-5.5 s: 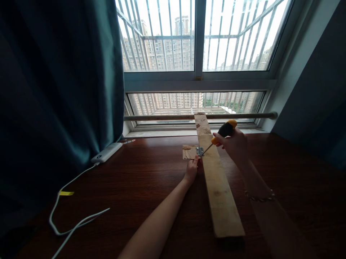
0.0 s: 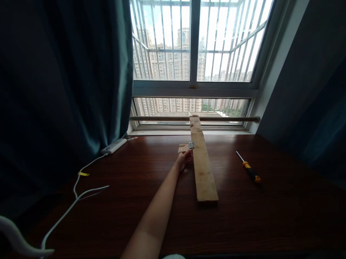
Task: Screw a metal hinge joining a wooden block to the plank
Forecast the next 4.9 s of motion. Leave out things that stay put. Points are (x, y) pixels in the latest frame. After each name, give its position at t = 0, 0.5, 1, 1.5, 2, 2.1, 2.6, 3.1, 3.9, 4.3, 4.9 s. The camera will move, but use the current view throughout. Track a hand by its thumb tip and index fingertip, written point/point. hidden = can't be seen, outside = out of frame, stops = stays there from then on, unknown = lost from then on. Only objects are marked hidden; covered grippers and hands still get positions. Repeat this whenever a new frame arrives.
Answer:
small wooden block with metal hinge: (184, 148) (184, 148) (183, 146) (184, 146) (183, 145) (183, 145) (184, 146) (184, 144) (185, 142) (192, 140) (199, 141)
left hand: (190, 150)/(190, 154) (182, 152)/(182, 152) (182, 151)/(181, 150) (182, 150)/(180, 149) (181, 149)/(180, 149) (181, 149)/(179, 149) (181, 149)/(180, 149) (181, 148)/(180, 148) (183, 148)/(185, 147) (189, 151)/(189, 148) (197, 158)/(194, 150)

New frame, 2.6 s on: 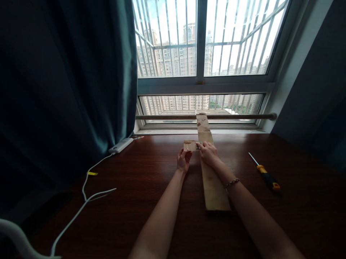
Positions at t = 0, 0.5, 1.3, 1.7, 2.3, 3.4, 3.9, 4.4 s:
long wooden plank: (209, 165) (209, 165) (209, 165) (209, 165) (209, 165) (215, 168) (247, 169) (306, 158)
small wooden block with metal hinge: (190, 146) (190, 145) (192, 142) (200, 140) (207, 142) (208, 144) (228, 139) (283, 136)
left hand: (188, 150)/(186, 149) (188, 149)/(187, 149) (189, 149)/(191, 147) (196, 153)/(196, 149) (205, 160)/(202, 151) (202, 168)/(203, 170) (234, 172)/(235, 175) (280, 223)/(275, 228)
right hand: (201, 150)/(197, 143) (200, 159)/(199, 151) (200, 159)/(199, 151) (201, 160)/(200, 151) (211, 156)/(211, 148) (220, 176)/(218, 178) (252, 178)/(246, 179) (313, 175)/(309, 176)

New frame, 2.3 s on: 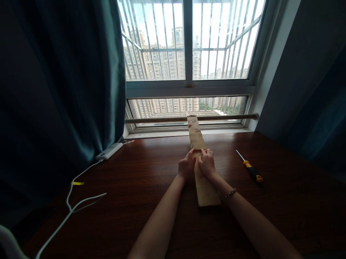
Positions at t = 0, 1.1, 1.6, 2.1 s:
long wooden plank: (198, 160) (206, 168) (233, 166) (281, 152)
small wooden block with metal hinge: (197, 142) (198, 144) (217, 138) (263, 134)
left hand: (197, 160)/(193, 152) (194, 168)/(195, 169) (223, 168)/(224, 171) (262, 210)/(259, 215)
right hand: (202, 155)/(202, 148) (211, 173)/(209, 176) (238, 173)/(234, 175) (287, 165)/(284, 167)

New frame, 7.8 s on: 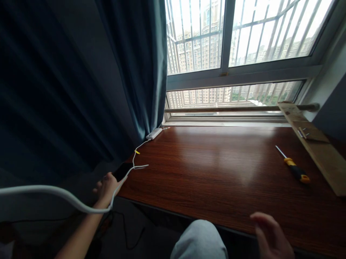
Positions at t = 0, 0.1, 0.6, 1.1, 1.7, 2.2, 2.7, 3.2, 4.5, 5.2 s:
left hand: (128, 176)/(114, 175) (140, 182)/(131, 178) (228, 150)/(232, 153) (226, 153)/(229, 155) (227, 153)/(230, 157) (227, 153)/(231, 159) stops
right hand: (255, 214)/(254, 207) (253, 192)/(250, 189) (228, 153)/(224, 161) (224, 152)/(221, 163) stops

